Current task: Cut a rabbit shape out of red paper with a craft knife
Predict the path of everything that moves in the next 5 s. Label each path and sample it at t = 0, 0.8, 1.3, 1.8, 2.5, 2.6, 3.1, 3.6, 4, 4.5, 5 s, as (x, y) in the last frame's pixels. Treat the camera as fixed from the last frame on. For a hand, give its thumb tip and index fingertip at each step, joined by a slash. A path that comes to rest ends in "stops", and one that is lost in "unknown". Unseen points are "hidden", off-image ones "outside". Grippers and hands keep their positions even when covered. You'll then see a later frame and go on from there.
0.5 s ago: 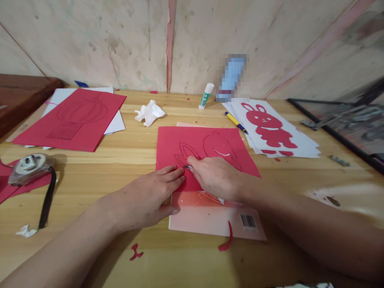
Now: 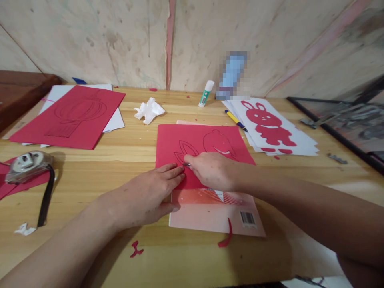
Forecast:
silver craft knife: (188, 166) hidden hidden hidden hidden hidden hidden hidden (202, 171) (212, 182) (211, 181)
right hand: (196, 170)/(189, 168) (195, 170)/(187, 169) (197, 171)/(186, 168) (197, 171)/(187, 169) (201, 174)/(191, 173) (202, 175)/(192, 173) (207, 178)/(194, 174) (209, 180)/(198, 175) (202, 172)/(199, 174) (189, 166)/(189, 168) (188, 165)/(187, 167)

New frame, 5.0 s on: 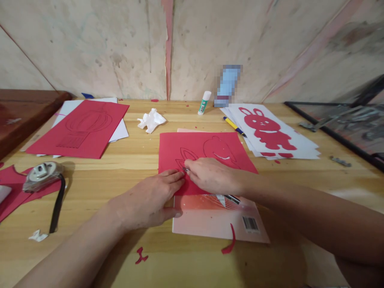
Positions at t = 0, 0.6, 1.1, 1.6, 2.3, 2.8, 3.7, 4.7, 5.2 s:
red paper sheet with rabbit outline: (205, 162) (205, 162) (205, 161) (206, 162) (206, 162) (207, 163) (211, 161) (221, 165) (219, 166)
silver craft knife: (213, 187) (214, 185) (216, 186) (218, 187) (223, 183) (242, 177) (250, 167) (224, 193) (220, 191)
right hand: (189, 171)/(189, 173) (190, 174)/(185, 173) (193, 176)/(187, 175) (195, 176)/(189, 176) (201, 169)/(201, 172) (224, 163)/(230, 167) (234, 154)/(234, 157) (200, 174)/(200, 179) (197, 173)/(198, 176)

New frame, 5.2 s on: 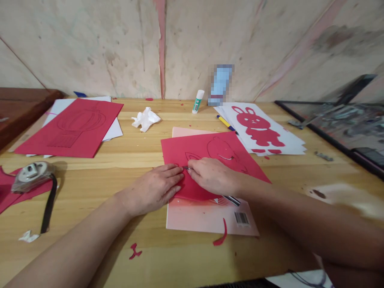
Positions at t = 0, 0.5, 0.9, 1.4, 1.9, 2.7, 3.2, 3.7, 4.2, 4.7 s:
silver craft knife: (212, 186) (213, 186) (213, 187) (214, 188) (215, 188) (216, 188) (219, 189) (221, 188) stops
right hand: (190, 169)/(191, 173) (189, 169)/(190, 173) (191, 170)/(191, 175) (191, 171)/(190, 175) (192, 172)/(190, 176) (192, 172)/(190, 176) (193, 174)/(193, 178) (195, 175)/(194, 180) (196, 175)/(194, 179) (198, 177)/(197, 181)

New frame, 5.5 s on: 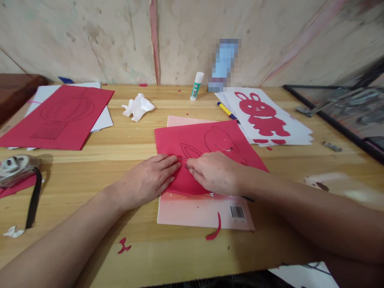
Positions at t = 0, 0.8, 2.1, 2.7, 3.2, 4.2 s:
red paper sheet with rabbit outline: (206, 154) (207, 154) (208, 156) (209, 153) (208, 152) (199, 169)
silver craft knife: (221, 185) (221, 184) (221, 184) (227, 165) (232, 157) (227, 139)
left hand: (174, 179)/(181, 167) (174, 178)/(182, 167) (174, 179)/(182, 168) (185, 194)/(189, 168) (173, 181)/(186, 178) (145, 149)/(149, 136)
right hand: (192, 169)/(190, 171) (190, 168)/(189, 171) (199, 174)/(196, 177) (208, 156)/(210, 157) (215, 147)/(220, 152) (214, 142)/(219, 142)

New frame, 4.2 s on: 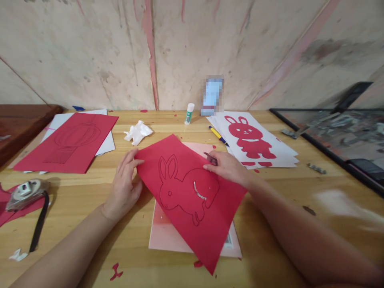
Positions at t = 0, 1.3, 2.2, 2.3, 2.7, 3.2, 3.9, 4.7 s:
red paper sheet with rabbit outline: (190, 192) (175, 206) (187, 205) (187, 203) (188, 201) (188, 200) (188, 200) (185, 203)
silver craft knife: (216, 162) (221, 169) (227, 161) (226, 160) (228, 159) (229, 160) (229, 161) (224, 161)
left hand: (141, 174)/(145, 163) (149, 176)/(146, 156) (189, 191)/(186, 170) (189, 191)/(185, 169) (190, 192)/(186, 170) (190, 198)/(192, 178) (194, 204)/(194, 182) (194, 204)/(191, 180)
right hand: (205, 165)/(210, 165) (203, 158)/(208, 161) (209, 160)/(210, 159) (209, 160)/(211, 159) (210, 158)/(213, 157) (210, 158)/(215, 158) (210, 157)/(216, 158) (216, 156)/(215, 159)

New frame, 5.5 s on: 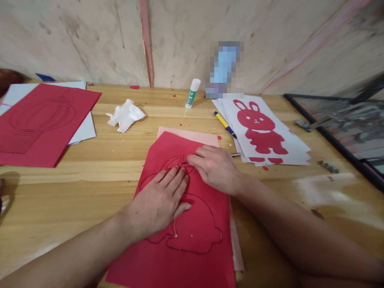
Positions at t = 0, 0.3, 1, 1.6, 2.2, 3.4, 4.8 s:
silver craft knife: (214, 158) (213, 159) (216, 159) (217, 157) (218, 157) (221, 157) (229, 158)
right hand: (196, 161)/(192, 165) (196, 162)/(191, 165) (195, 163)/(190, 166) (196, 163)/(191, 167) (196, 163)/(192, 167) (199, 163)/(195, 166) (206, 164)/(202, 168)

